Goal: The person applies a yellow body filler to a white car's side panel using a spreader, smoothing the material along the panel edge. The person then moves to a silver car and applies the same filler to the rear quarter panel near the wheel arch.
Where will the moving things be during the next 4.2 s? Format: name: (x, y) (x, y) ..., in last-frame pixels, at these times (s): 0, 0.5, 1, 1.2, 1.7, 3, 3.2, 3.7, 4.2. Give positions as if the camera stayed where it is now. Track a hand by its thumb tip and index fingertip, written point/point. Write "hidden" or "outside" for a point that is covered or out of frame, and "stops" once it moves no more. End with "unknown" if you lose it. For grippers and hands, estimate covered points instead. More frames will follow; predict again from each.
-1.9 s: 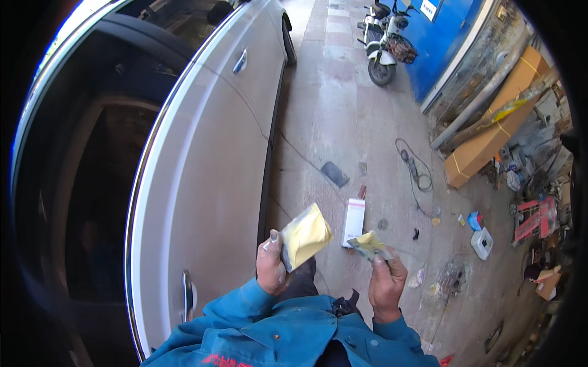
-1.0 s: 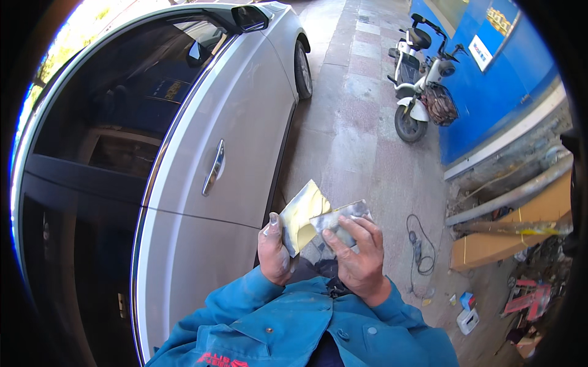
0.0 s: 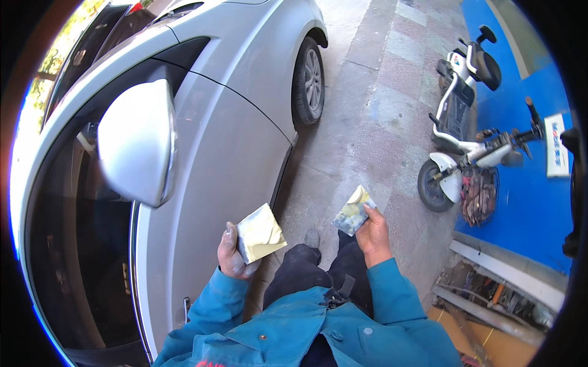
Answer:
wide metal blade loaded with yellow filler: (260, 234) (286, 171) (271, 154) (269, 161) (272, 163) (276, 157) (295, 155) (293, 153) (274, 159)
small metal spreader: (355, 210) (312, 154) (298, 146) (298, 147) (298, 146) (308, 139) (307, 146) (310, 143) (325, 142)
left hand: (221, 226)/(253, 217) (262, 163)/(284, 173) (252, 158)/(263, 148) (249, 166)/(257, 154) (250, 171)/(261, 157) (257, 165)/(266, 154) (277, 158)/(287, 152) (277, 158)/(287, 151) (259, 170)/(262, 159)
right hand: (365, 206)/(360, 196) (318, 148)/(315, 147) (302, 139)/(299, 139) (302, 140)/(299, 139) (301, 138)/(298, 138) (313, 130)/(308, 130) (312, 148)/(307, 141) (320, 152)/(310, 145) (327, 140)/(323, 136)

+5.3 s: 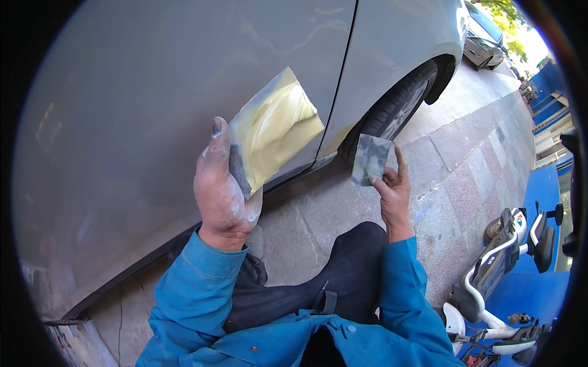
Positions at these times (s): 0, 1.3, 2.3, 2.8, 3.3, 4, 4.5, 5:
wide metal blade loaded with yellow filler: (273, 130) hidden (254, 131) (254, 131) (257, 130) stops
small metal spreader: (371, 160) (341, 148) (350, 151) (351, 151) (351, 149) (348, 144) (348, 141) (357, 144)
right hand: (375, 177)/(388, 153) (341, 157)/(341, 149) (348, 161)/(350, 151) (350, 159)/(350, 150) (347, 158)/(348, 147) (349, 154)/(349, 145) (347, 154)/(348, 145) (354, 157)/(355, 149)

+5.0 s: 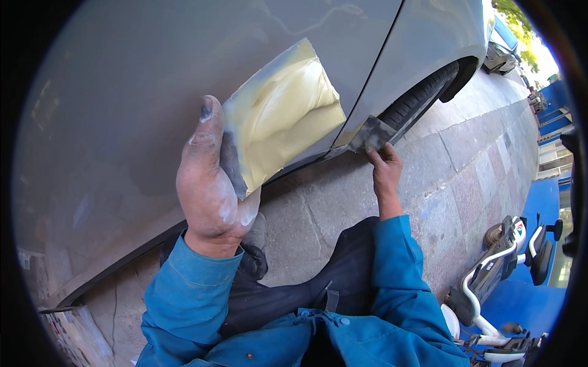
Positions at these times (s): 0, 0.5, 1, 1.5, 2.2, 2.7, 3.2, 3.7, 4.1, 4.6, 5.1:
wide metal blade loaded with yellow filler: (279, 115) (279, 114) (279, 114) (307, 133) (349, 175) (355, 161) (309, 121) stops
small metal spreader: (371, 136) (367, 135) (367, 137) (400, 160) (385, 190) (369, 202) (333, 183) (319, 161) (323, 158) (338, 157) (325, 158)
right hand: (367, 149)/(369, 141) (365, 146)/(367, 140) (365, 148)/(368, 140) (409, 193)/(407, 157) (380, 204)/(391, 188) (372, 227)/(374, 201) (346, 180)/(339, 174) (333, 159)/(327, 155) (337, 153)/(329, 151) (354, 155)/(347, 151) (339, 153)/(332, 150)

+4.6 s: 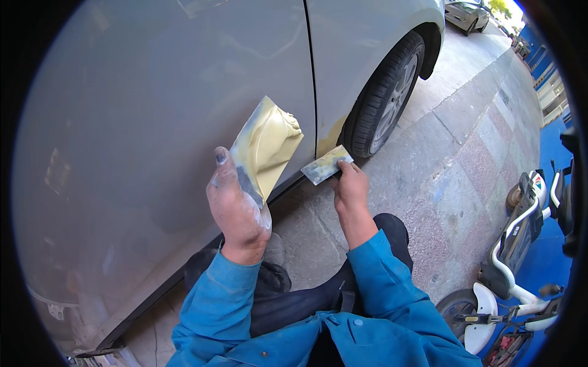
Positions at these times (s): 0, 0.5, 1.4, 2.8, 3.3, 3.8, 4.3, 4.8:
wide metal blade loaded with yellow filler: (265, 148) (265, 148) (267, 146) (267, 145) (270, 148) (307, 173) (302, 162) (268, 153)
small metal spreader: (326, 165) (316, 169) (332, 137) (335, 137) (362, 143) (349, 185) (328, 191) (326, 172)
left hand: (215, 151)/(247, 135) (215, 151)/(248, 136) (215, 149)/(250, 134) (215, 149)/(247, 135) (222, 147)/(253, 137) (266, 159)/(296, 159) (264, 158)/(287, 156) (222, 154)/(252, 144)
right hand: (340, 159)/(333, 157) (328, 161)/(322, 160) (351, 129)/(342, 127) (342, 124)/(337, 128) (377, 142)/(369, 133) (349, 197)/(347, 173) (337, 217)/(321, 198) (341, 168)/(335, 163)

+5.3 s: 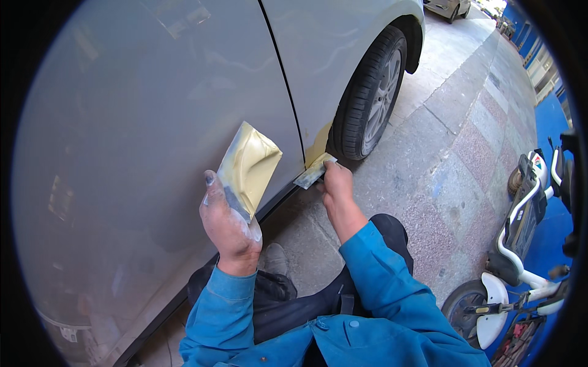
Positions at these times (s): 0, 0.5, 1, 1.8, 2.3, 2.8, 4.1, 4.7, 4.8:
small metal spreader: (314, 171) (315, 152) (333, 116) (324, 166) (324, 159) (325, 143) (322, 175) (319, 168) (320, 168)
right hand: (326, 159)/(318, 159) (321, 137)/(317, 139) (348, 104)/(339, 105) (336, 157)/(331, 156) (333, 147)/(329, 147) (336, 131)/(334, 131) (334, 190)/(330, 177) (330, 173)/(326, 165) (329, 171)/(327, 164)

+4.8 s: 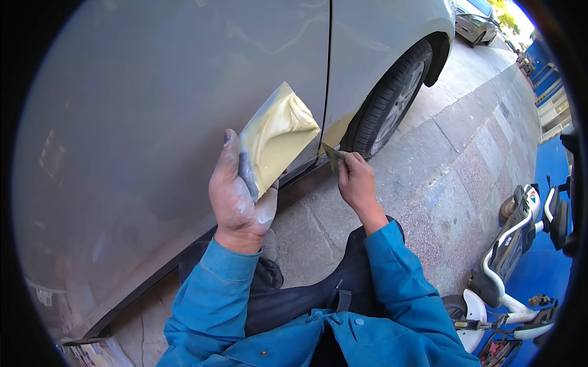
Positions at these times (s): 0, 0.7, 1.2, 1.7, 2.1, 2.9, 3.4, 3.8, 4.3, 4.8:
small metal spreader: (333, 157) (328, 163) (329, 168) (328, 166) (330, 170) (334, 176) (326, 166) (330, 163) (352, 158) (338, 164)
left hand: (224, 132)/(251, 124) (224, 131)/(252, 124) (225, 130)/(254, 123) (222, 130)/(250, 124) (224, 132)/(251, 124) (236, 136)/(267, 129) (229, 138)/(257, 130) (228, 134)/(257, 127) stops
right hand: (342, 162)/(340, 154) (335, 170)/(337, 165) (337, 173)/(339, 168) (335, 171)/(338, 167) (339, 175)/(339, 169) (342, 193)/(340, 180) (334, 175)/(333, 168) (337, 165)/(338, 165) (363, 162)/(362, 156) (351, 161)/(346, 158)

